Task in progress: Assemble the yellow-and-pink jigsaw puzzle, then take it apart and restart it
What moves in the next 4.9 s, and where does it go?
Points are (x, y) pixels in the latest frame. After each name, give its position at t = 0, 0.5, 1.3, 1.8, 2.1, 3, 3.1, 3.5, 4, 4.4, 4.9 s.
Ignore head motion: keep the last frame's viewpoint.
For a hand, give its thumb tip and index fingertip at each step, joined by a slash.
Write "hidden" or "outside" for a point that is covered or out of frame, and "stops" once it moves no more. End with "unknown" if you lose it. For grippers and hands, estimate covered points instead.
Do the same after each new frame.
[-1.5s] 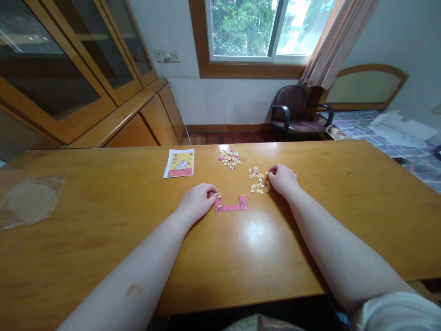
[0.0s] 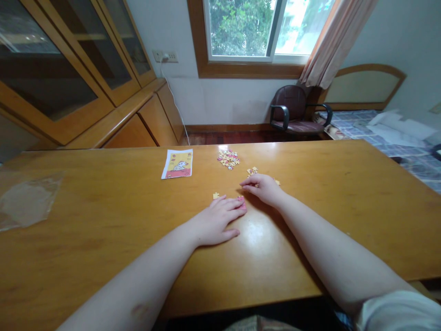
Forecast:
pink U-shaped assembled puzzle section: (242, 204) (242, 204) (242, 204) (242, 204) (242, 204) (230, 208) (230, 209) (231, 210) (233, 218) stops
left hand: (237, 233)/(249, 212) (237, 234)/(249, 211) (237, 235)/(250, 210) (226, 206)/(228, 194) (225, 208)/(226, 195) (223, 212)/(225, 194) (222, 214)/(223, 193) (220, 212)/(220, 195) (224, 219)/(223, 204) (221, 206)/(223, 203) (222, 209)/(222, 204)
right hand: (244, 187)/(240, 186) (239, 193)/(236, 193) (239, 193)/(238, 193) (255, 173)/(255, 178) (254, 182)/(253, 182) (244, 194)/(244, 182) (242, 213)/(237, 189) (245, 213)/(239, 197) (249, 221)/(241, 203) (245, 222)/(240, 203) (242, 221)/(238, 206)

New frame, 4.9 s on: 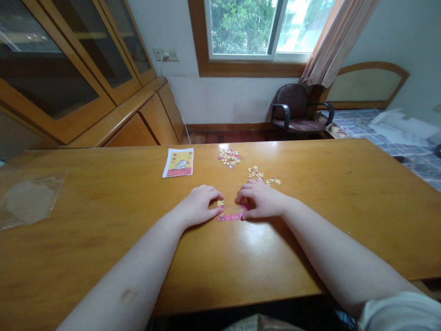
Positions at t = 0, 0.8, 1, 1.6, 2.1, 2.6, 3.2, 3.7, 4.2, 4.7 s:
pink U-shaped assembled puzzle section: (233, 217) (222, 216) (222, 216) (235, 216) (234, 215) (235, 217) (237, 217) stops
left hand: (222, 208)/(223, 202) (220, 211)/(222, 202) (220, 209)/(222, 201) (223, 214)/(221, 199) (223, 221)/(224, 199) (224, 221)/(222, 202) (225, 215)/(224, 198) (222, 200)/(220, 193) (212, 185)/(211, 184) (201, 171)/(200, 171)
right hand: (243, 220)/(239, 205) (233, 234)/(223, 222) (232, 234)/(223, 221) (245, 208)/(246, 198) (246, 218)/(243, 200) (248, 218)/(244, 201) (247, 181)/(250, 180) (282, 160)/(278, 164) (278, 165)/(279, 165) (271, 172)/(269, 171)

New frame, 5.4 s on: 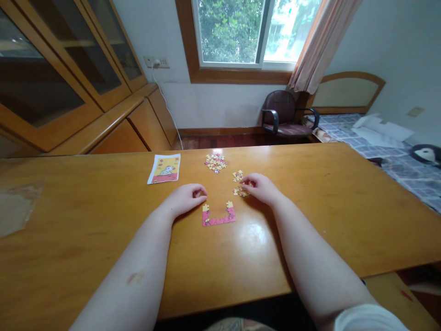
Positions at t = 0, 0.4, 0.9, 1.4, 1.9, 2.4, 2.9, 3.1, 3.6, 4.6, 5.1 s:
yellow puzzle piece with pink marking: hidden hidden hidden (235, 178) (228, 176) (223, 180) stops
left hand: (206, 198)/(206, 198) (198, 204)/(203, 207) (195, 183)/(199, 185) (199, 180)/(202, 181) (213, 187)/(216, 186) (216, 192)/(220, 182) (217, 193)/(221, 181) (212, 185)/(215, 179) (209, 180)/(212, 179) stops
right hand: (243, 186)/(240, 184) (238, 201)/(232, 205) (246, 173)/(248, 169) (241, 176)/(234, 177) (236, 177)/(229, 179) (230, 181)/(225, 179) (235, 176)/(229, 177) (251, 165)/(246, 169) (248, 163)/(244, 167) (250, 163)/(246, 173) (248, 163)/(247, 172)

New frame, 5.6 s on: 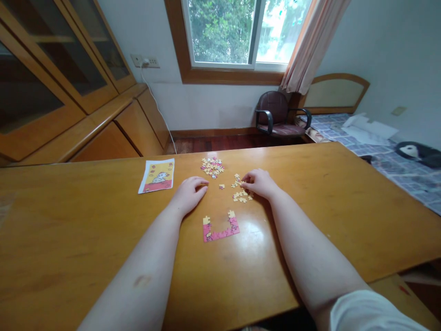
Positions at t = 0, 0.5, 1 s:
right hand: (242, 185)/(243, 183) (247, 176)/(248, 176) (242, 189)/(245, 184)

